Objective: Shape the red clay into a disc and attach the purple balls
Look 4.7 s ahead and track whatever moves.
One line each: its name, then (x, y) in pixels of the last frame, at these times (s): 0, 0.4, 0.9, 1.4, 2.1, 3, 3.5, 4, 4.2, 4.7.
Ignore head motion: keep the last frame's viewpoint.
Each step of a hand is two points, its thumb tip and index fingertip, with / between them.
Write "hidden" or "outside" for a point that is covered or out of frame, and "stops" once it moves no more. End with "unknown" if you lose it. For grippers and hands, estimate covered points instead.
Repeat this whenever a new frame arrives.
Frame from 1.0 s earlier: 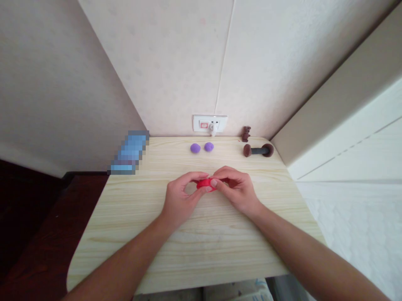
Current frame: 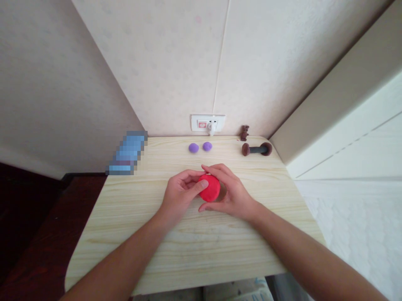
left hand: (209, 182)/(205, 175) (214, 186)/(209, 178) (220, 193)/(217, 187) (214, 185)/(215, 186) (210, 181)/(209, 173) (206, 180)/(206, 175) (206, 180)/(206, 175) (208, 180)/(211, 176) (210, 182)/(214, 181) (208, 180)/(212, 182)
right hand: (200, 214)/(201, 167) (200, 206)/(205, 174) (202, 203)/(203, 180) (199, 209)/(200, 168) (205, 192)/(205, 170) (206, 193)/(206, 179) (208, 191)/(208, 174) (201, 209)/(201, 171) (201, 211)/(201, 175) (201, 210)/(199, 179)

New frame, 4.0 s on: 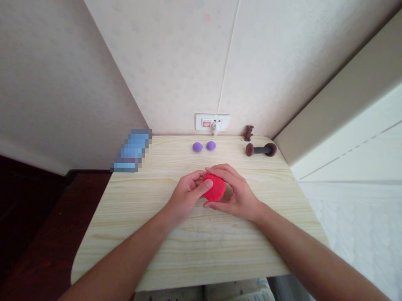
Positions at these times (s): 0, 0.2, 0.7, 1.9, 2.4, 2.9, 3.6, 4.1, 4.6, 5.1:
red clay disc: (214, 188) (214, 189) (213, 192) (210, 178) (210, 180) (210, 180) (211, 181) stops
right hand: (206, 208)/(206, 170) (205, 210)/(206, 174) (206, 209)/(204, 178) (215, 184)/(211, 175) (218, 181)/(215, 174) (217, 183)/(214, 178) (219, 181)/(216, 175) (221, 181)/(215, 172) (218, 185)/(210, 175) (217, 187)/(207, 175)

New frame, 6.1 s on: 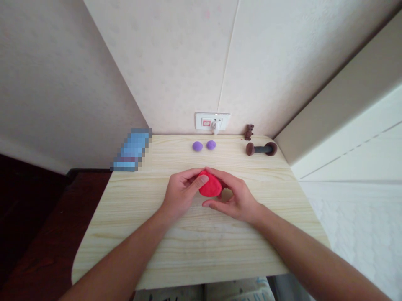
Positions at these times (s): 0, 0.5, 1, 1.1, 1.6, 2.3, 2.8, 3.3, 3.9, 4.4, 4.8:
red clay disc: (210, 184) (214, 188) (215, 194) (216, 192) (214, 191) (210, 185) (212, 187) (218, 188) (220, 194) stops
left hand: (210, 177)/(212, 172) (220, 189)/(219, 182) (225, 197)/(219, 198) (226, 195)/(219, 198) (224, 191)/(222, 193) (216, 184)/(218, 184) (220, 186)/(217, 192) (225, 192)/(220, 193) (225, 197)/(223, 200) (224, 192)/(223, 196) (222, 192)/(219, 198)
right hand: (205, 208)/(205, 168) (205, 207)/(210, 174) (205, 210)/(204, 180) (206, 205)/(205, 179) (204, 207)/(208, 164) (205, 200)/(209, 161) (204, 207)/(206, 170) (206, 203)/(210, 175) (207, 208)/(205, 181) (209, 206)/(208, 180) (207, 208)/(203, 179)

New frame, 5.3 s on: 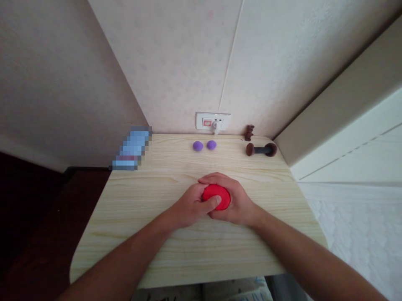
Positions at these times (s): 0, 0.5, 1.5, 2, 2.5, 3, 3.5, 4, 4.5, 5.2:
red clay disc: (216, 197) (219, 191) (222, 192) (215, 182) (216, 180) (214, 183) (213, 183) (212, 179) (215, 181) (213, 184)
left hand: (224, 198)/(217, 205) (227, 196)/(221, 195) (229, 200)/(221, 201) (217, 183)/(217, 186) (210, 176)/(213, 176) (212, 178)/(212, 176) (212, 177)/(213, 176) (215, 179)/(212, 175) (213, 178)/(211, 175) (213, 177)/(209, 178)
right hand: (208, 214)/(201, 182) (208, 206)/(209, 180) (210, 208)/(210, 182) (216, 177)/(216, 179) (219, 173)/(216, 175) (217, 175)/(214, 175) (213, 181)/(213, 175) (215, 179)/(214, 173) (214, 181)/(214, 177) (213, 181)/(213, 178)

